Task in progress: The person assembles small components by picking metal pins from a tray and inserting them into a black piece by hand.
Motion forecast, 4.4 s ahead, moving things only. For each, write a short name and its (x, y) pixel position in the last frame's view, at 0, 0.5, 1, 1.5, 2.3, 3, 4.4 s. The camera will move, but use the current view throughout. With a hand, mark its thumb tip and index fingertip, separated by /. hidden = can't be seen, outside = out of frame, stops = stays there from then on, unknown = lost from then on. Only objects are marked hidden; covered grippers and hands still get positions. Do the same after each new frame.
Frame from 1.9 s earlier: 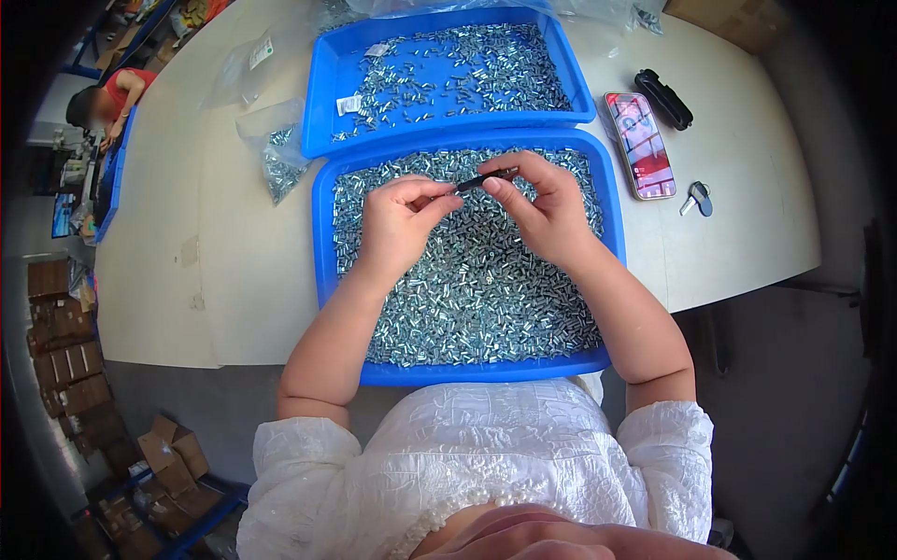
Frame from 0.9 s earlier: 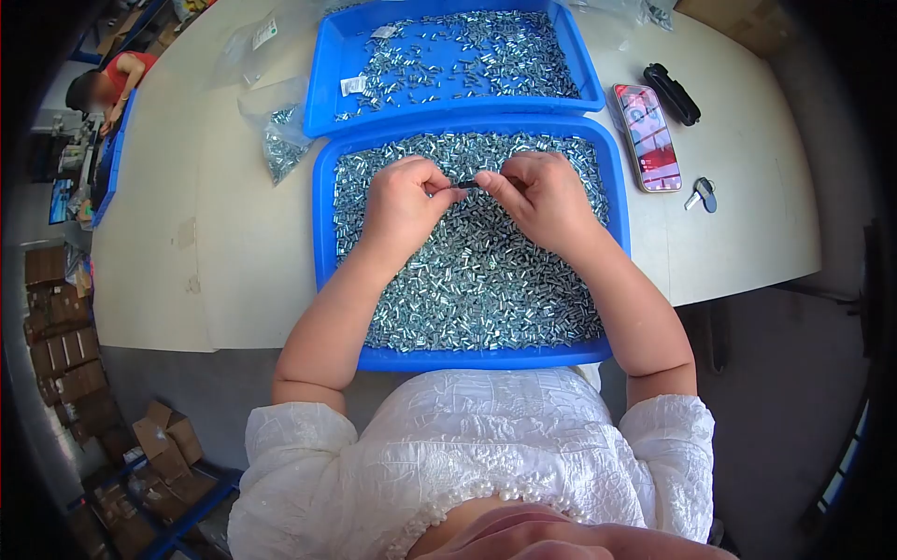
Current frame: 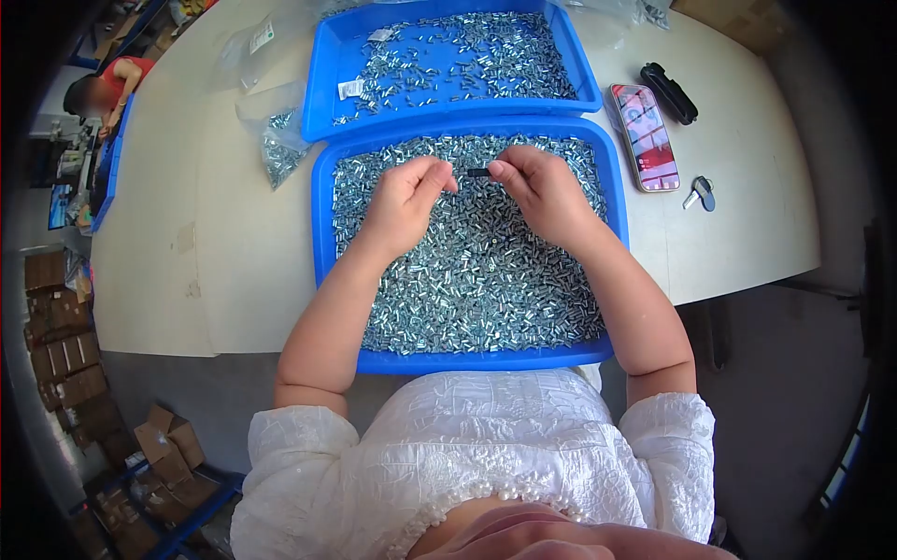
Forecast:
left hand: (453, 178)/(448, 181) (459, 178)/(451, 182) (450, 167)/(458, 176) (460, 169)/(461, 172) (459, 167)/(463, 159) (448, 168)/(457, 161) (418, 171)/(436, 165)
right hand: (491, 170)/(500, 176) (491, 185)/(492, 168) (493, 171)/(494, 157) (497, 167)/(505, 164) (548, 339)/(557, 333) (521, 373)/(524, 370) (527, 343)/(530, 343)

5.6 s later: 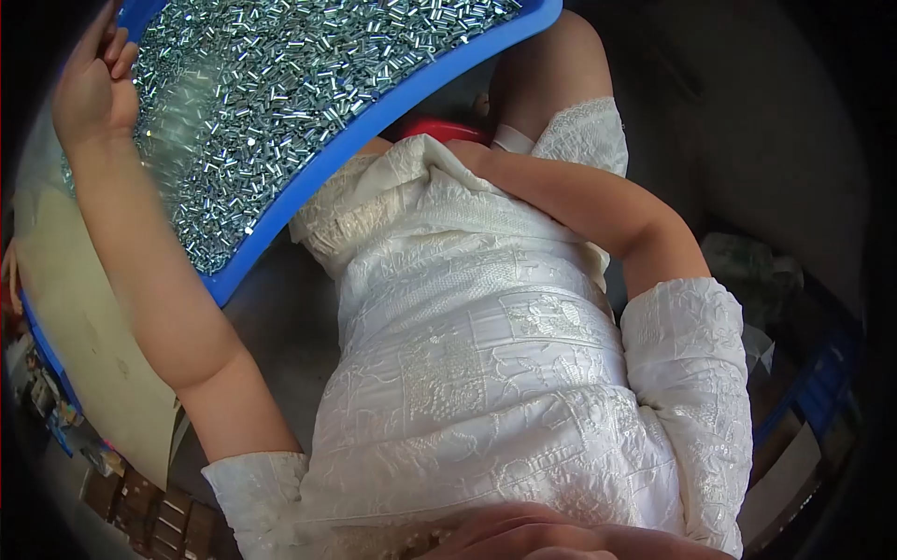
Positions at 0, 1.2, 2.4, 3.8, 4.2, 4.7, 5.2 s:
right hand: (429, 176)/(429, 169) (426, 141)/(425, 138) (479, 189)/(481, 186) (581, 55)/(567, 44) outside unknown

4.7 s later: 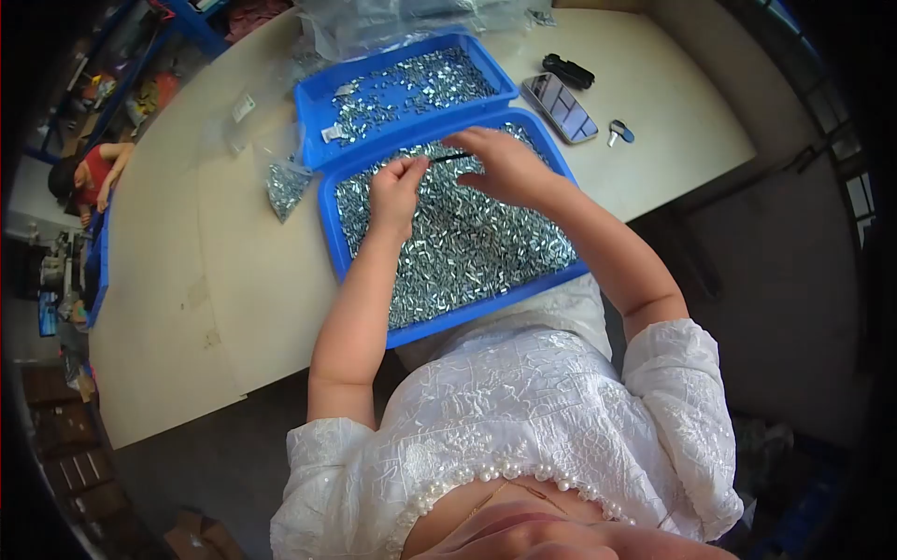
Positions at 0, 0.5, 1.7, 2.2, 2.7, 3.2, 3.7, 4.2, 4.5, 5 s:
slim black rod piece: (451, 157) (438, 137) (438, 141) (432, 142) (442, 143) (436, 137) stops
left hand: (423, 158)/(426, 167) (416, 144)/(416, 148) (419, 148)/(416, 152) (420, 149)/(416, 150) (421, 149)/(417, 155) (420, 142)/(420, 158) (417, 147)/(413, 149) stops
right hand: (464, 177)/(449, 143) (435, 143)/(432, 136) (431, 137)/(434, 137) (435, 146)/(437, 143) (437, 148)/(438, 146) (436, 143)/(432, 134) stops

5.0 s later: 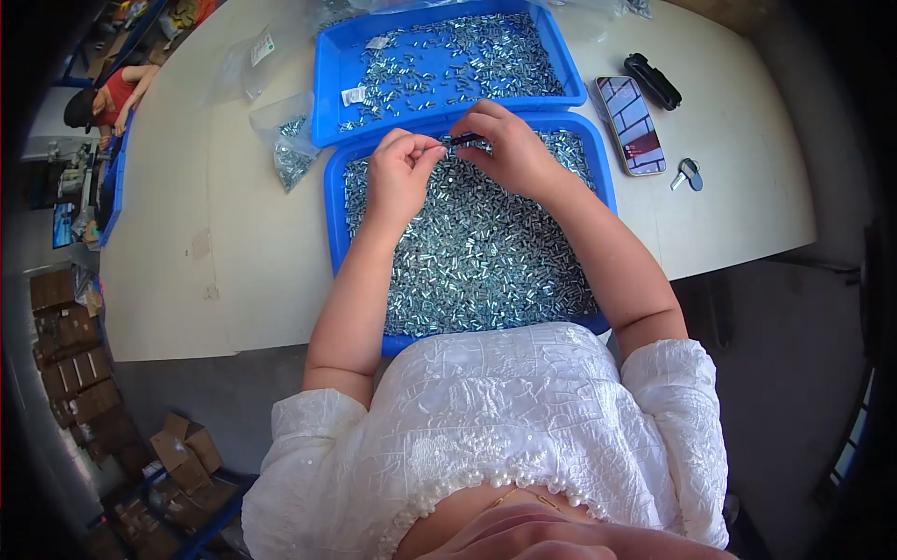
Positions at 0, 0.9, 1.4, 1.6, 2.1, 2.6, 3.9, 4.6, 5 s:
slim black rod piece: (465, 139) (463, 121) (465, 133) (460, 134) (464, 136) (474, 127) (465, 131) stops
left hand: (442, 150)/(437, 148) (438, 144)/(432, 139) (441, 149)/(432, 144) (439, 147)/(430, 142) (442, 150)/(432, 143) (429, 135)/(425, 140) (447, 149)/(444, 133) (435, 148)/(425, 143) (437, 150)/(429, 144)
right hand: (462, 148)/(458, 135) (472, 119)/(466, 113) (468, 120)/(484, 140) (461, 113)/(475, 143) (465, 112)/(482, 148) (468, 122)/(477, 137) (449, 133)/(446, 139) (460, 134)/(461, 129) (462, 133)/(462, 128)

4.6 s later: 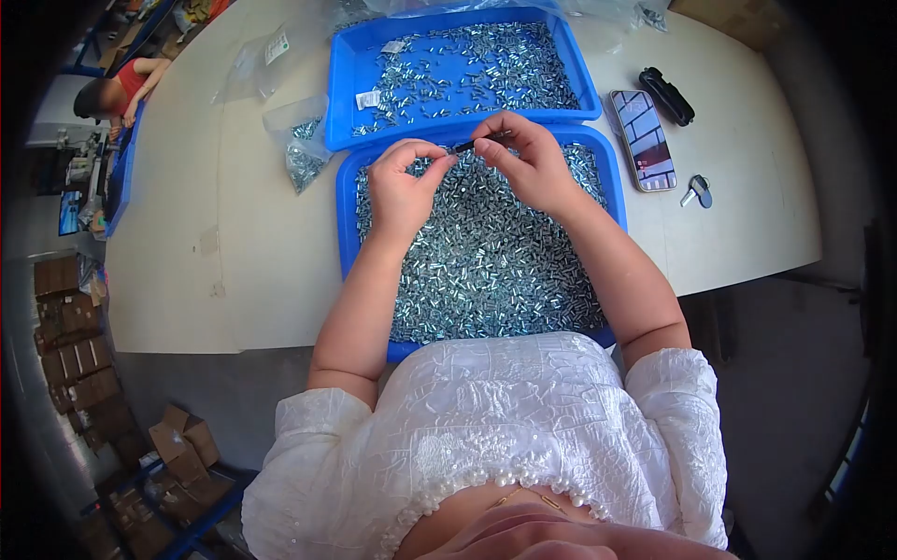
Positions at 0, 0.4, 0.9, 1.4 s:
right hand: (476, 146)/(476, 141) (478, 145)/(478, 140) (472, 145)/(487, 159) (489, 152)/(482, 143)

